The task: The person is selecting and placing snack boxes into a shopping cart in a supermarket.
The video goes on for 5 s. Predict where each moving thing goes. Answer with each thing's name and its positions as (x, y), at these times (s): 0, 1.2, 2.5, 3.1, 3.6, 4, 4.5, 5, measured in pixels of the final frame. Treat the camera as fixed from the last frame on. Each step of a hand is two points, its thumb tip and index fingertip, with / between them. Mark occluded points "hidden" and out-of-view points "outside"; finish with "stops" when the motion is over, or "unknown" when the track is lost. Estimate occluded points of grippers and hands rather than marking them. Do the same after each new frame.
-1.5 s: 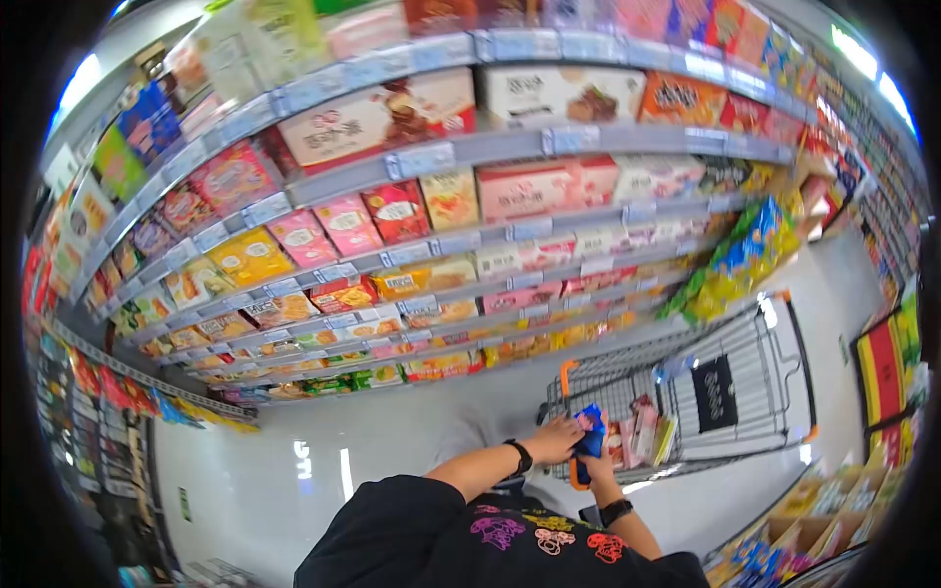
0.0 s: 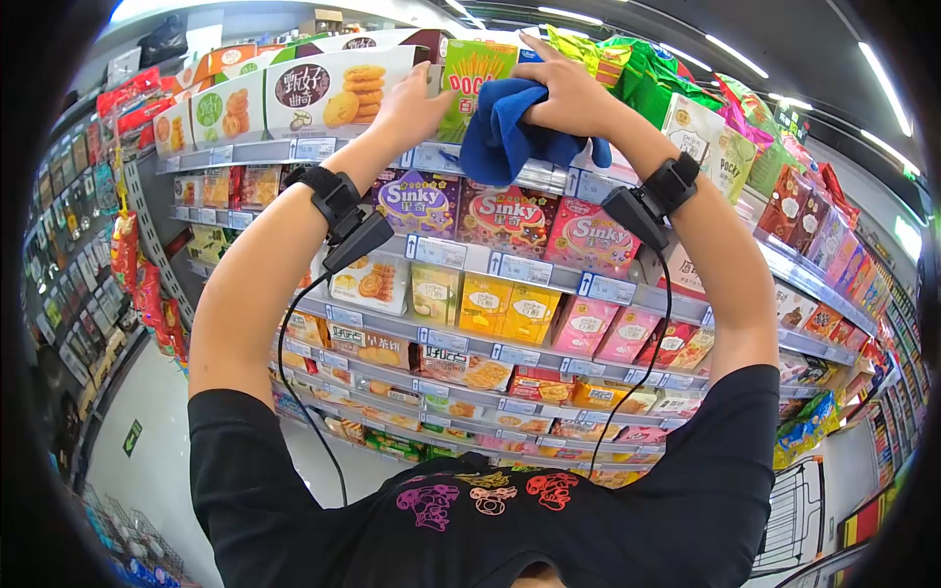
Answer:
blue cleaning cloth: (512, 132) (494, 118) (621, 277) (574, 370) (659, 389) (709, 465) (761, 521) (735, 581)
green Pocky box: (475, 85) (460, 67) (511, 271) (557, 316) (626, 388) (683, 460) (752, 502) (758, 549)
left hand: (449, 92)/(422, 66) (458, 100)/(437, 85) (508, 319)/(517, 260) (549, 359)/(584, 333) (600, 417)/(622, 372) (658, 469)/(689, 442) (742, 511)/(751, 494) (771, 533)/(774, 529)
right hand: (525, 107)/(515, 80) (505, 90)/(494, 59) (624, 264)/(645, 232) (561, 364)/(585, 326) (651, 399)/(670, 370) (705, 471)/(721, 449) (765, 518)/(774, 500) (758, 559)/(752, 545)

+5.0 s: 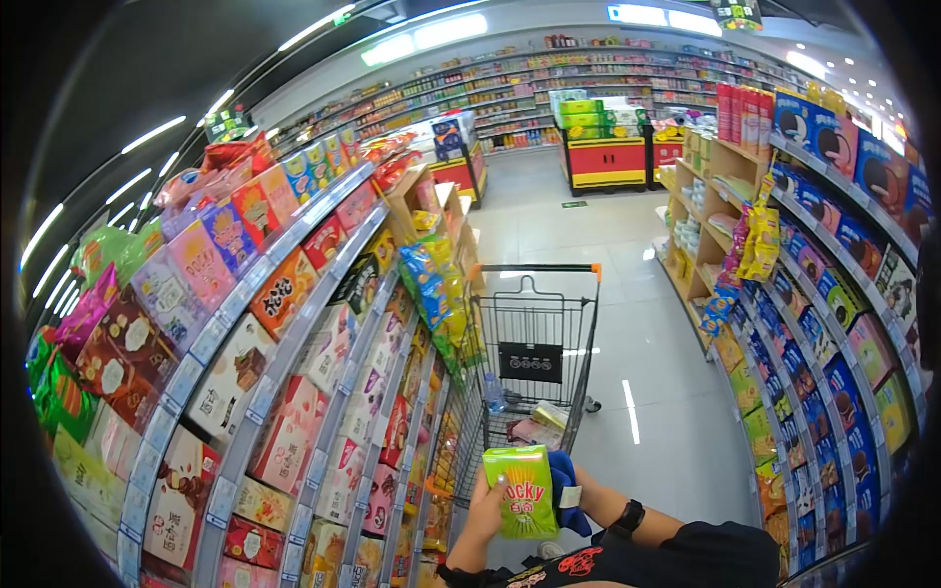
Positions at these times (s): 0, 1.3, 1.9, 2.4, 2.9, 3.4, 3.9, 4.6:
blue cleaning cloth: (566, 492) outside hidden hidden outside outside (773, 564) (732, 469)
green Pocky box: (520, 492) outside hidden hidden hidden hidden (812, 513) (736, 431)
left hand: (503, 477)/(503, 460) outside unknown
right hand: (546, 461)/(522, 464) outside unknown

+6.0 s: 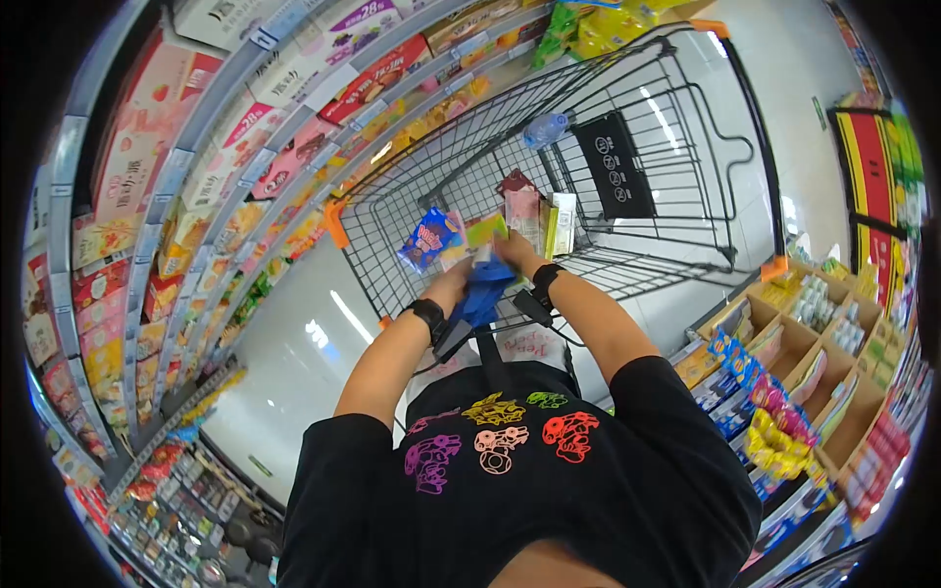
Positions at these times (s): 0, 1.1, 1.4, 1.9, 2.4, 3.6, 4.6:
blue cleaning cloth: (484, 291) (359, 485) (308, 525) (216, 450) (116, 450) (87, 445) (144, 460)
green Pocky box: (487, 232) (480, 258) stops
left hand: (478, 256)/(493, 263) (323, 488)/(327, 475) (290, 539)/(285, 524) (217, 461)/(208, 441) (114, 445)/(106, 439) unknown
right hand: (488, 232)/(505, 236) (348, 478)/(329, 453) (285, 517)/(280, 503) (205, 447)/(199, 432) (106, 446)/(99, 443) unknown

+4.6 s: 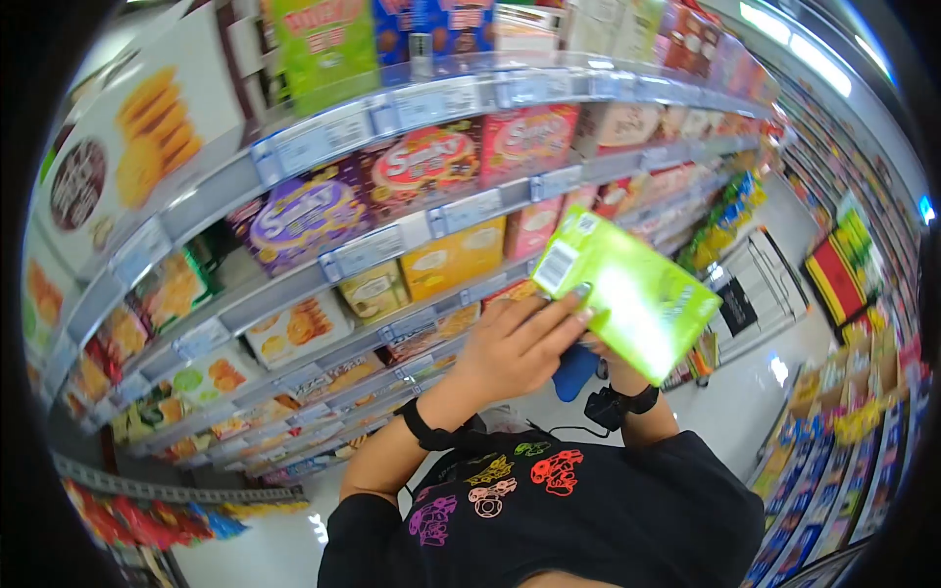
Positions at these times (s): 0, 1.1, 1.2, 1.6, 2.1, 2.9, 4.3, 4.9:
blue cleaning cloth: (575, 370) (759, 401) (759, 416) (760, 406) (799, 345) (806, 360) (831, 327) (832, 324)
green Pocky box: (625, 294) (731, 355) (740, 369) (758, 387) (789, 331) (812, 333) (819, 322) (824, 306)
left hand: (551, 340)/(579, 311) (726, 389)/(720, 380) (734, 400)/(729, 392) (749, 407)/(748, 389) (778, 353)/(779, 339) (806, 330)/(803, 331) (811, 332)/(813, 324) (816, 323)/(817, 310)
right hand: (577, 335)/(586, 279) (745, 408)/(770, 365) (753, 415)/(773, 379) (766, 394)/(777, 381) (800, 341)/(808, 334) (817, 337)/(814, 337) (826, 328)/(833, 317) (826, 326)/(833, 315)

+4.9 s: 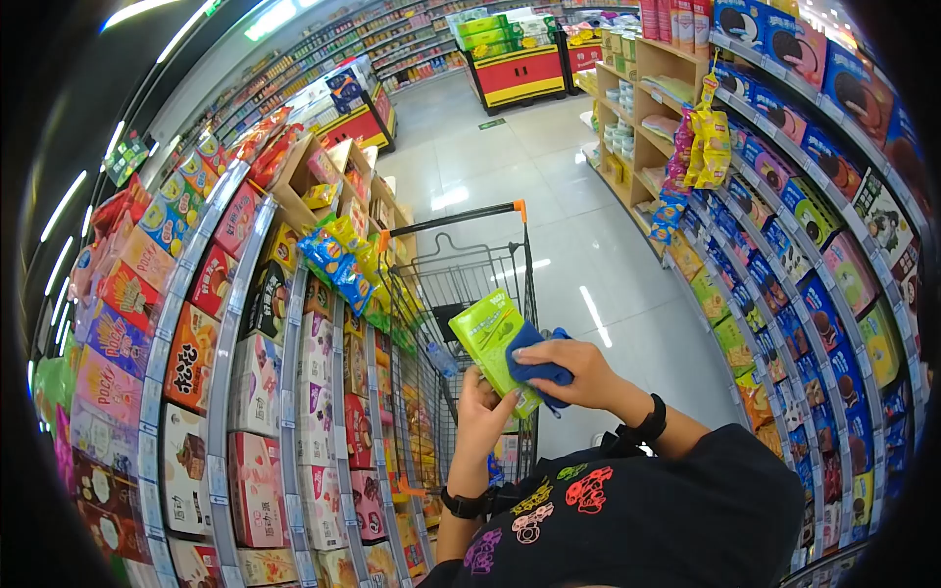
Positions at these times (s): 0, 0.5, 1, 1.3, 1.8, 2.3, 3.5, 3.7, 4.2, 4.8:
blue cleaning cloth: (540, 365) (540, 367) (542, 386) (545, 403) (589, 354) (581, 364) (509, 482) (518, 472) (534, 464) (488, 479)
green Pocky box: (497, 350) (469, 343) (490, 348) (460, 348) (542, 374) (528, 363) (434, 457) (445, 458) (473, 442) (489, 503)
left hand: (518, 393)/(498, 363) (481, 369)/(476, 351) (487, 364)/(497, 346) (468, 371)/(461, 343) (534, 393)/(529, 365) (515, 390)/(508, 370) (448, 460)/(439, 446) (458, 466)/(453, 460) (485, 453)/(486, 448) (472, 496)/(453, 496)
right hand: (535, 383)/(524, 357) (541, 384)/(531, 366) (531, 401)/(526, 388) (559, 374)/(557, 358) (576, 332)/(580, 315) (576, 345)/(581, 320) (463, 452)/(462, 450) (471, 459)/(476, 459) (511, 457)/(514, 458) (457, 480)/(451, 483)

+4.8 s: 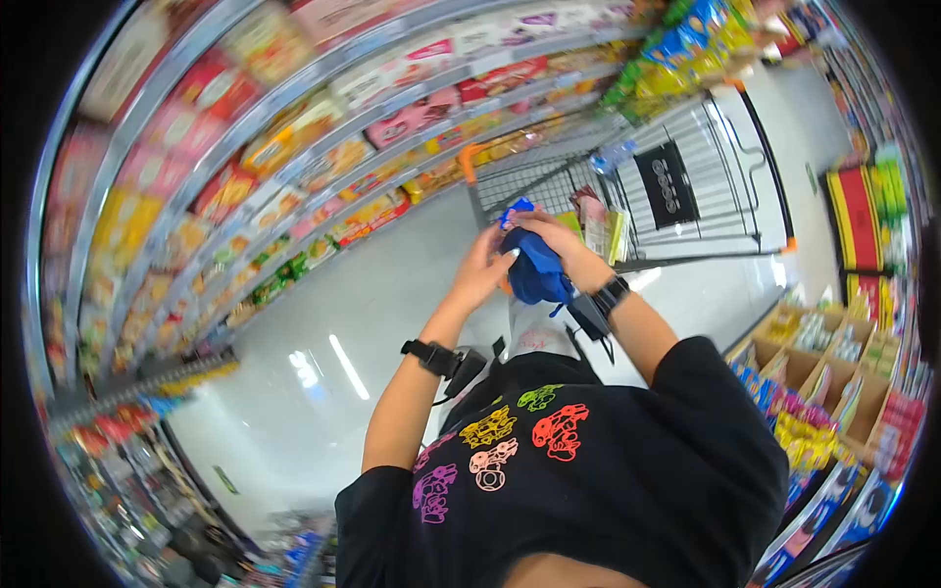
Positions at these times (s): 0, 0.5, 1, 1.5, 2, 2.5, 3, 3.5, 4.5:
blue cleaning cloth: (535, 269) (317, 429) (188, 385) (116, 313) (103, 339) (94, 315) (91, 324) (77, 330) hidden
green Pocky box: (510, 285) (430, 415) hidden hidden hidden hidden hidden hidden hidden
left hand: (509, 257)/(495, 229) (307, 418)/(301, 409) (167, 388)/(156, 360) (104, 333)/(109, 295) (90, 319)/(90, 328) (78, 311)/(75, 298) (65, 344)/(60, 326) (69, 322)/(65, 322) unknown
right hand: (521, 231)/(512, 221) (295, 428)/(266, 394) (190, 346)/(175, 328) (127, 286)/(126, 292) (105, 318)/(92, 315) (86, 275)/(90, 267) (81, 304)/(79, 290) (71, 308)/(65, 296) unknown

